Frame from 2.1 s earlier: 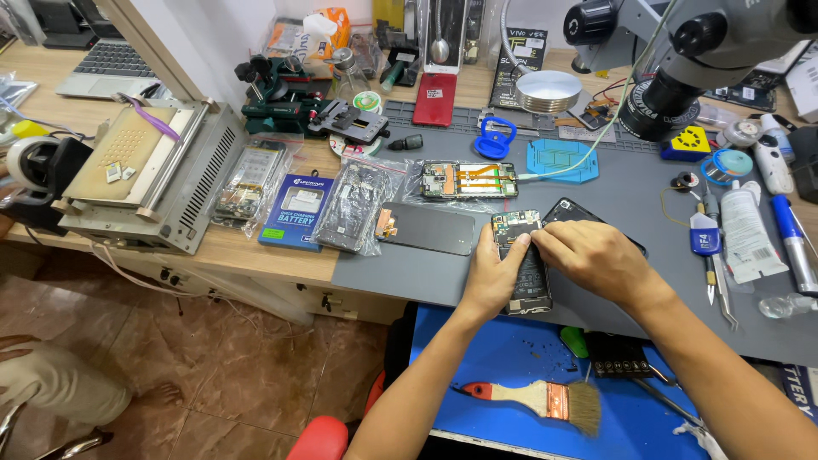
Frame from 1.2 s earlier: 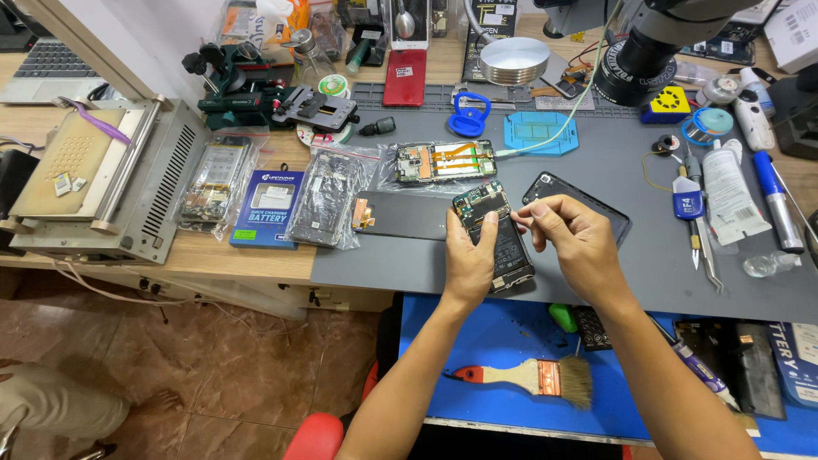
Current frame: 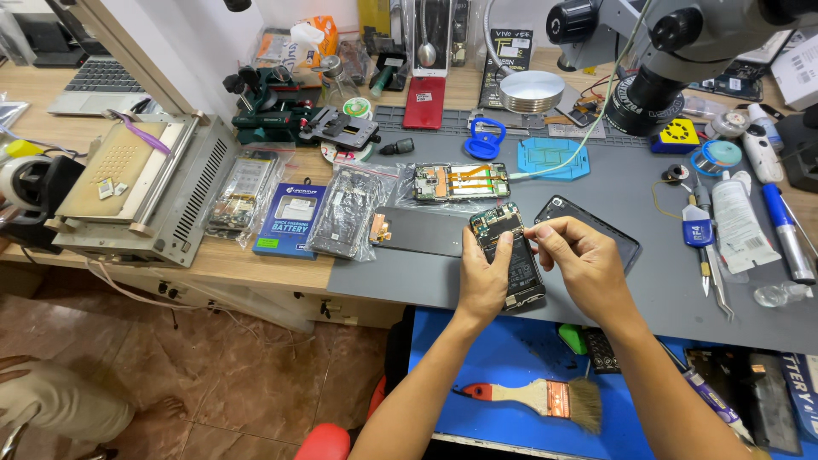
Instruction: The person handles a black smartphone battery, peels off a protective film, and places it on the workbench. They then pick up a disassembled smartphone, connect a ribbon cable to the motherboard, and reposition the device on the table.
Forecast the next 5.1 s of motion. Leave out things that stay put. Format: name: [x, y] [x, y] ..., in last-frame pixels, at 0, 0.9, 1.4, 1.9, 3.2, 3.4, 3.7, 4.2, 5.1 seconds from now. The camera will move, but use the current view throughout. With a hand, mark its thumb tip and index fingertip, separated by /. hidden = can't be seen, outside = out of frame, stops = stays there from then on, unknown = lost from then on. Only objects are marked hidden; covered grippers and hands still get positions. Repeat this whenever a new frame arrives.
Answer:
right hand: [543, 226]/[529, 235] [537, 240]/[529, 239] [533, 244]/[527, 236] [534, 249]/[529, 235] [537, 241]/[534, 238] [536, 238]/[531, 238] [527, 236]/[523, 235] stops

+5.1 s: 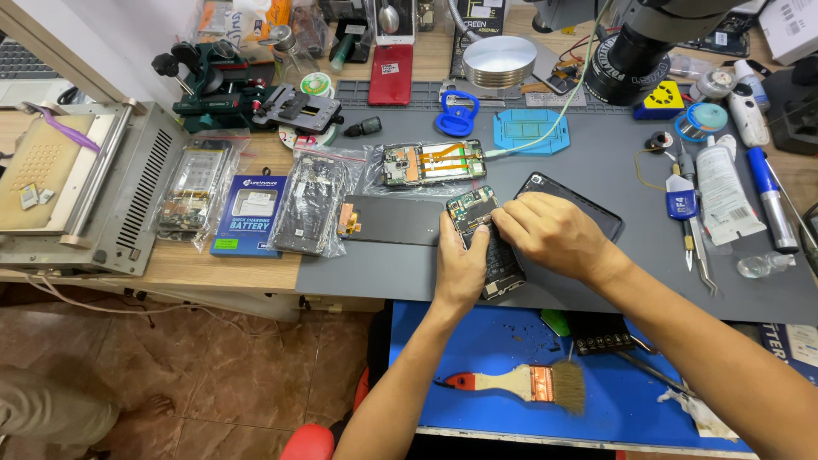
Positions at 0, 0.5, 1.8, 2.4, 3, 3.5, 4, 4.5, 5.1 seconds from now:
disassembled smartphone with black battery: [487, 243] [486, 243] [484, 243] [479, 244] [478, 244] stops
left hand: [484, 226]/[473, 216] [488, 227]/[478, 217] [478, 215]/[472, 214] [479, 223]/[469, 221] [471, 223]/[465, 224] [473, 219]/[466, 220] [468, 221]/[460, 216] [472, 218]/[466, 217] [475, 220]/[468, 220]
right hand: [497, 218]/[508, 220] [498, 222]/[509, 220] [508, 218]/[502, 216] [494, 224]/[496, 210] [490, 229]/[495, 222] [481, 224]/[486, 217] [485, 225]/[488, 214] [486, 222]/[494, 213] [493, 230]/[491, 212]

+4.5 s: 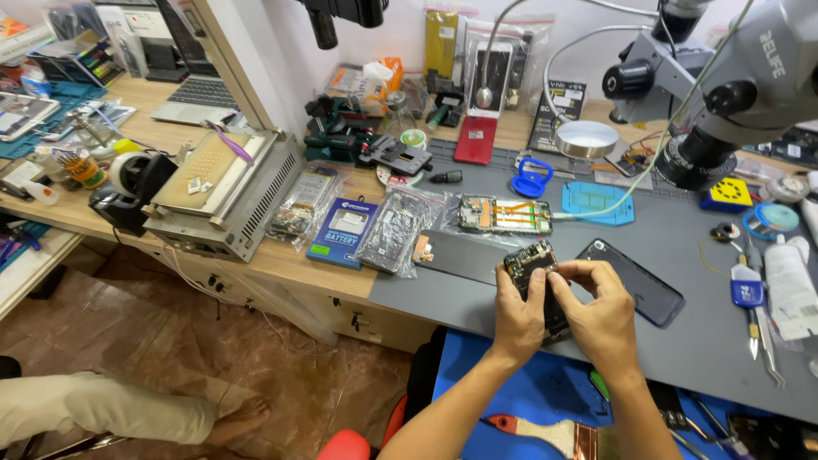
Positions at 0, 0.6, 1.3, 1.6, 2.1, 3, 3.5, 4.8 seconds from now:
disassembled smartphone with black battery: [539, 290] [538, 287] [536, 288] [548, 296] stops
left hand: [538, 269]/[532, 267] [541, 270]/[533, 271] [539, 271]/[532, 270] [548, 272]/[541, 270] stops
right hand: [551, 275]/[560, 268] [558, 281]/[559, 265] [555, 275]/[559, 262] [570, 276]/[567, 274] [569, 282]/[575, 281] [569, 283]/[581, 286] [567, 278]/[565, 272] [573, 278]/[568, 274]

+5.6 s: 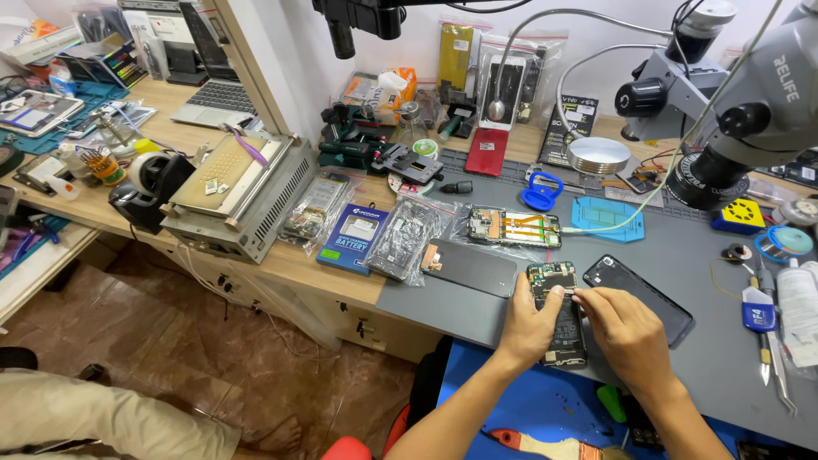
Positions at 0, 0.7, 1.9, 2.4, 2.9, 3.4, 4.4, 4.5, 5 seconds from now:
disassembled smartphone with black battery: [557, 314] [558, 315] [559, 314] [562, 313] [562, 314] [563, 313] [557, 314] [556, 313] [568, 294]
left hand: [557, 288]/[550, 284] [559, 289]/[549, 289] [566, 292]/[560, 285] [567, 290]/[561, 280] [565, 289]/[560, 283] [573, 292]/[567, 287] [562, 289]/[557, 285] [560, 291]/[555, 285] [550, 274]/[541, 274]
right hand: [583, 302]/[581, 292] [585, 304]/[581, 294] [587, 301]/[586, 300] [593, 297]/[590, 297] [598, 296]/[592, 295] [614, 280]/[612, 276] [567, 299]/[557, 283] [568, 298]/[559, 282] [587, 304]/[596, 274]

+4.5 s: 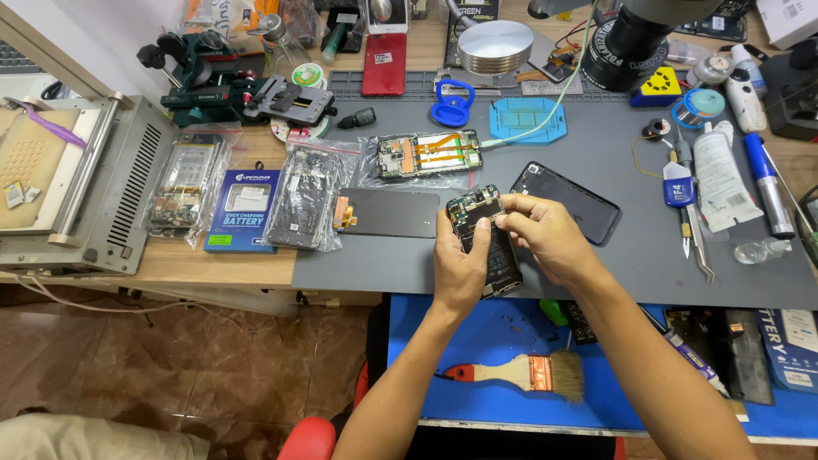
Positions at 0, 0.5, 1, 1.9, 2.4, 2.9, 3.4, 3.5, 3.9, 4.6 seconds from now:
disassembled smartphone with black battery: [484, 240] [494, 216] [528, 205] [506, 195] [509, 197] [508, 197] [513, 202] [513, 203] [512, 205] [520, 209]
left hand: [484, 217]/[478, 211] [471, 200]/[462, 202] [492, 218]/[500, 191] [486, 224]/[481, 192] [489, 226]/[486, 192] [478, 215]/[478, 192] [477, 218]/[478, 197] [479, 219]/[479, 198] [478, 221]/[479, 201] [480, 224]/[485, 200]
right hand: [495, 220]/[483, 205] [516, 220]/[520, 185] [532, 190]/[549, 136] [489, 214]/[500, 216] [492, 215]/[505, 217] [506, 225]/[492, 219] [518, 212]/[542, 165] [517, 213]/[544, 163] [514, 215]/[542, 165] [529, 201]/[551, 159]

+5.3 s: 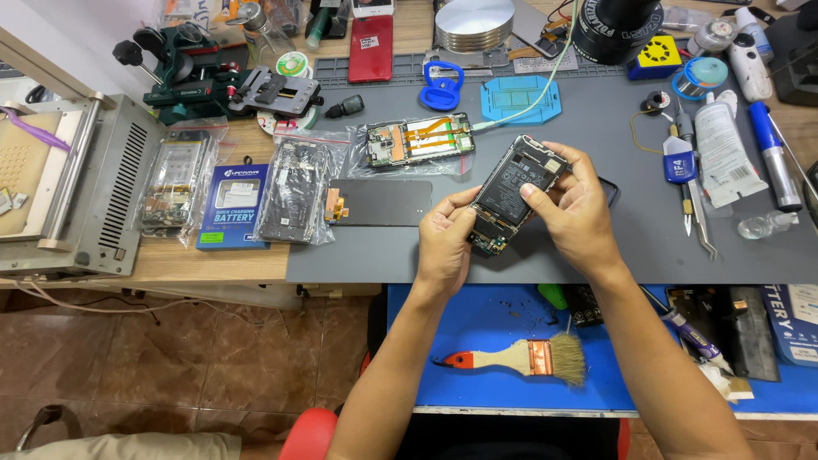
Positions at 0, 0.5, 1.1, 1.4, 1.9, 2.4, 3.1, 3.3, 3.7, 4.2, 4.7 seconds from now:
disassembled smartphone with black battery: [516, 194] [516, 191] [516, 190] [517, 190] [515, 198] [512, 206] [481, 201] [481, 202] [484, 205] [490, 211] [491, 214]
black phone back cover: [608, 190] [608, 190] [608, 190] [608, 190] [608, 190] [608, 190] [608, 190] [584, 181] [614, 169] [621, 164] [613, 167]
left hand: [478, 211]/[481, 187] [477, 211]/[480, 189] [482, 214]/[486, 184] [483, 211]/[487, 185] [478, 215]/[480, 191] [456, 205]/[474, 180] [473, 206]/[466, 175] [471, 207]/[464, 177] [470, 211]/[468, 181] [480, 210]/[481, 178] [483, 210]/[482, 178]
right hand: [525, 186]/[546, 142] [486, 211]/[562, 136] [501, 208]/[559, 133] [498, 208]/[559, 130] [525, 186]/[548, 139] [549, 190]/[561, 148] [555, 204]/[557, 179] [590, 205]/[601, 171] [597, 205]/[616, 165] [593, 205]/[619, 168] [595, 205]/[620, 172]

